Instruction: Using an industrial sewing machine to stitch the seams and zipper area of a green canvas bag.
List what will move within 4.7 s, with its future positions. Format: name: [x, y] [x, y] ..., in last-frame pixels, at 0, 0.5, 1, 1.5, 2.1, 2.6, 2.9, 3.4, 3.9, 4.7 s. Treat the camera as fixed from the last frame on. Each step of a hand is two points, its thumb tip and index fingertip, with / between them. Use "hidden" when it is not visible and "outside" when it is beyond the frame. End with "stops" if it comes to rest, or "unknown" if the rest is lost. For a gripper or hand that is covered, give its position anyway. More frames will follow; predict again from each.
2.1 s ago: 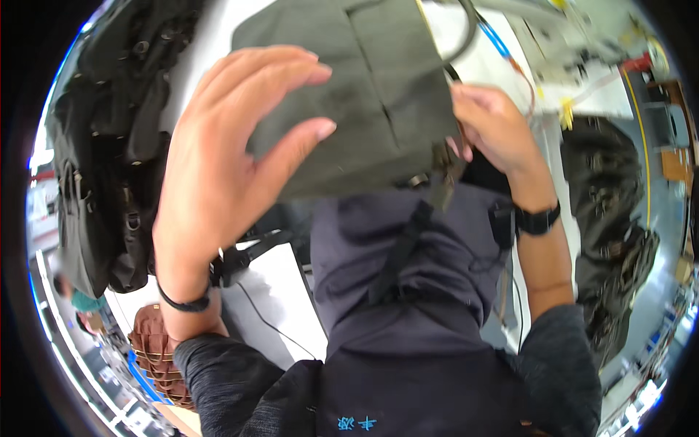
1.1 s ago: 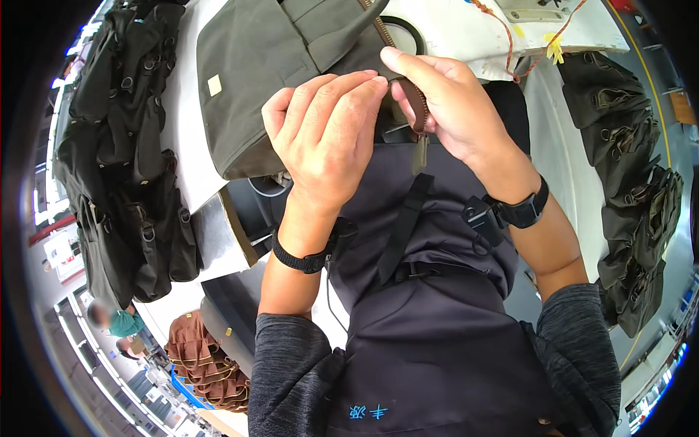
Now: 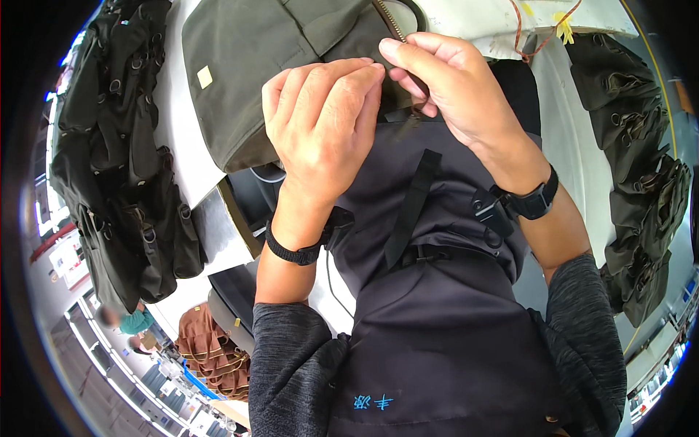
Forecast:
green canvas bag: [286, 66] [285, 58] [295, 58] [291, 63] [293, 62] [308, 90] [297, 44] [266, 11] [264, 5] outside
left hand: [371, 74]/[374, 71] [368, 73]/[371, 71] [365, 74]/[374, 67] [363, 70]/[374, 64] [368, 74]/[376, 65] [358, 19]/outside [262, 43]/outside [348, 27]/outside unknown
right hand: [386, 44]/[397, 77] [381, 43]/[395, 82] [377, 35]/[386, 71] [388, 40]/[392, 72] [386, 45]/[382, 72] [384, 47]/[392, 79] [387, 57]/[395, 91] [392, 51]/[394, 92] [395, 38]/[398, 79] [381, 1]/[377, 33]

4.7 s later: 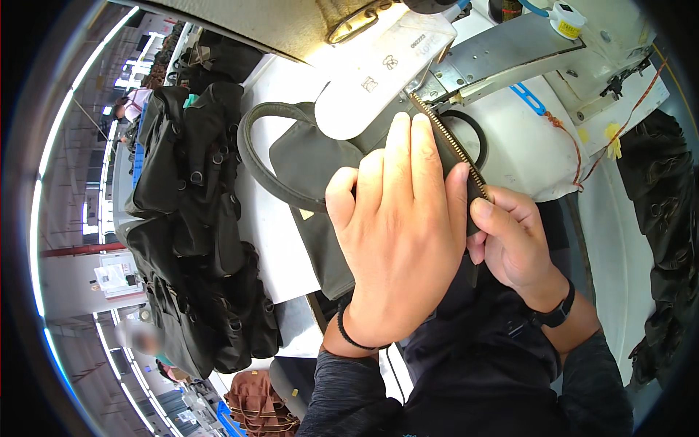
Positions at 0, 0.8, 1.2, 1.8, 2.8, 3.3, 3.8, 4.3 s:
green canvas bag: [355, 169] [348, 162] [349, 161] [346, 161] [348, 165] [346, 155] [336, 154] [327, 140]
left hand: [448, 171]/[422, 123] [448, 156]/[418, 116] [443, 188]/[431, 141] [454, 219]/[433, 165] [421, 205]/[425, 161] [407, 205]/[429, 145] [420, 196]/[429, 135] [405, 164]/[418, 118]
right hand: [477, 201]/[471, 230] [467, 191]/[461, 220] [460, 176]/[453, 205] [457, 180]/[458, 217] [447, 176]/[460, 207] [448, 179]/[440, 211] [449, 168]/[447, 204] [436, 137]/[433, 168]

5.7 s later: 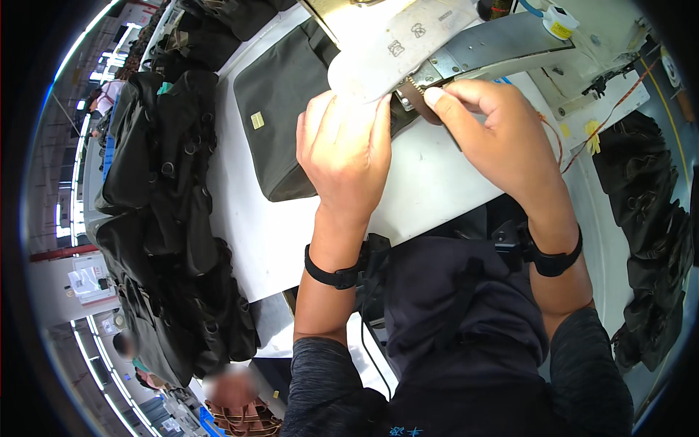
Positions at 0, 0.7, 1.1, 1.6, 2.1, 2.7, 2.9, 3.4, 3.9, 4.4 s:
green canvas bag: [300, 104] [301, 102] [321, 108] [331, 150] [349, 198] [399, 208] [409, 212] [401, 213] [389, 218] [394, 208]
left hand: [374, 99]/[380, 89] [380, 92]/[385, 82] [316, 151]/[299, 129] [335, 227]/[320, 212] [382, 96]/[351, 102] [418, 64]/[451, 17] [388, 86]/[390, 48] [390, 92]/[386, 56] [392, 81]/[401, 54] [379, 78]/[397, 64]
right hand: [434, 99]/[445, 116] [433, 61]/[451, 89] [421, 65]/[418, 75] [423, 56]/[418, 71] [427, 76]/[428, 63] [481, 71]/[452, 55] [473, 50]/[436, 44] [434, 54]/[440, 50] [425, 59]/[442, 57] [426, 62]/[439, 58]

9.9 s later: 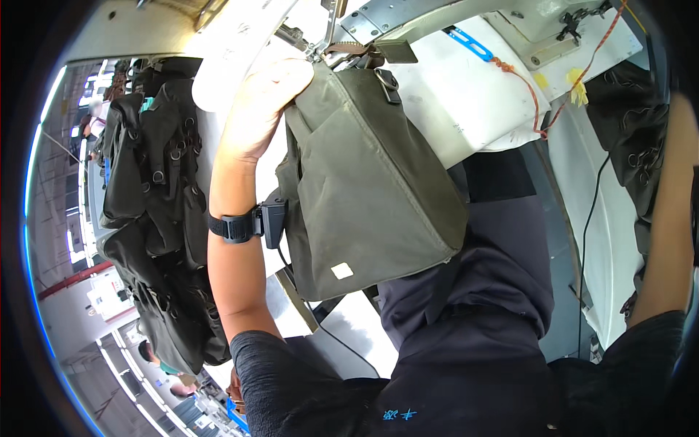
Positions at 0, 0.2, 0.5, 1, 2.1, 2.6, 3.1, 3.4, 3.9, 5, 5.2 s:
green canvas bag: [366, 180] [384, 168] [378, 174] [374, 180] [384, 162] [387, 155] [384, 156] [389, 159] [376, 157] [399, 153] [403, 152]
left hand: [310, 68]/[322, 61] [321, 69]/[324, 75] [337, 79]/[323, 96] [338, 81]/[331, 59] [351, 70]/[336, 72] [360, 61]/[348, 61] [355, 64]/[355, 2] [354, 51]/[348, 4] [355, 58]/[351, 2] [349, 63]/outside [347, 82]/[341, 13]

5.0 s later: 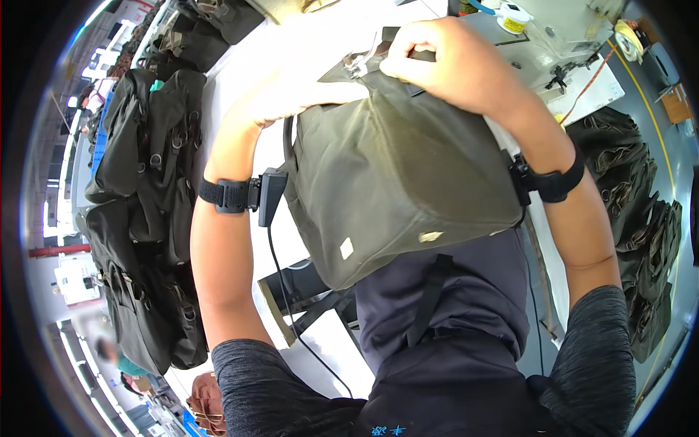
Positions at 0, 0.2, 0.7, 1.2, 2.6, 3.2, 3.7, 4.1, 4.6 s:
green canvas bag: [393, 175] [395, 175] [392, 166] [390, 167] [392, 168] [345, 149] [309, 136] stops
left hand: [363, 92]/[371, 31] [355, 109]/[359, 47] [370, 90]/[386, 17] [366, 95]/[381, 24] [357, 86]/[363, 37] [320, 180]/[332, 101] [374, 175]/[358, 91] [361, 170]/[363, 94] [373, 166]/[364, 92]
right hand: [391, 64]/[405, 64] [392, 66]/[404, 69] [390, 63]/[405, 67] [390, 63]/[403, 67] [392, 62]/[398, 60] [380, 126]/[384, 129] [372, 144]/[389, 155] [380, 60]/[391, 131] [380, 113]/[365, 121]

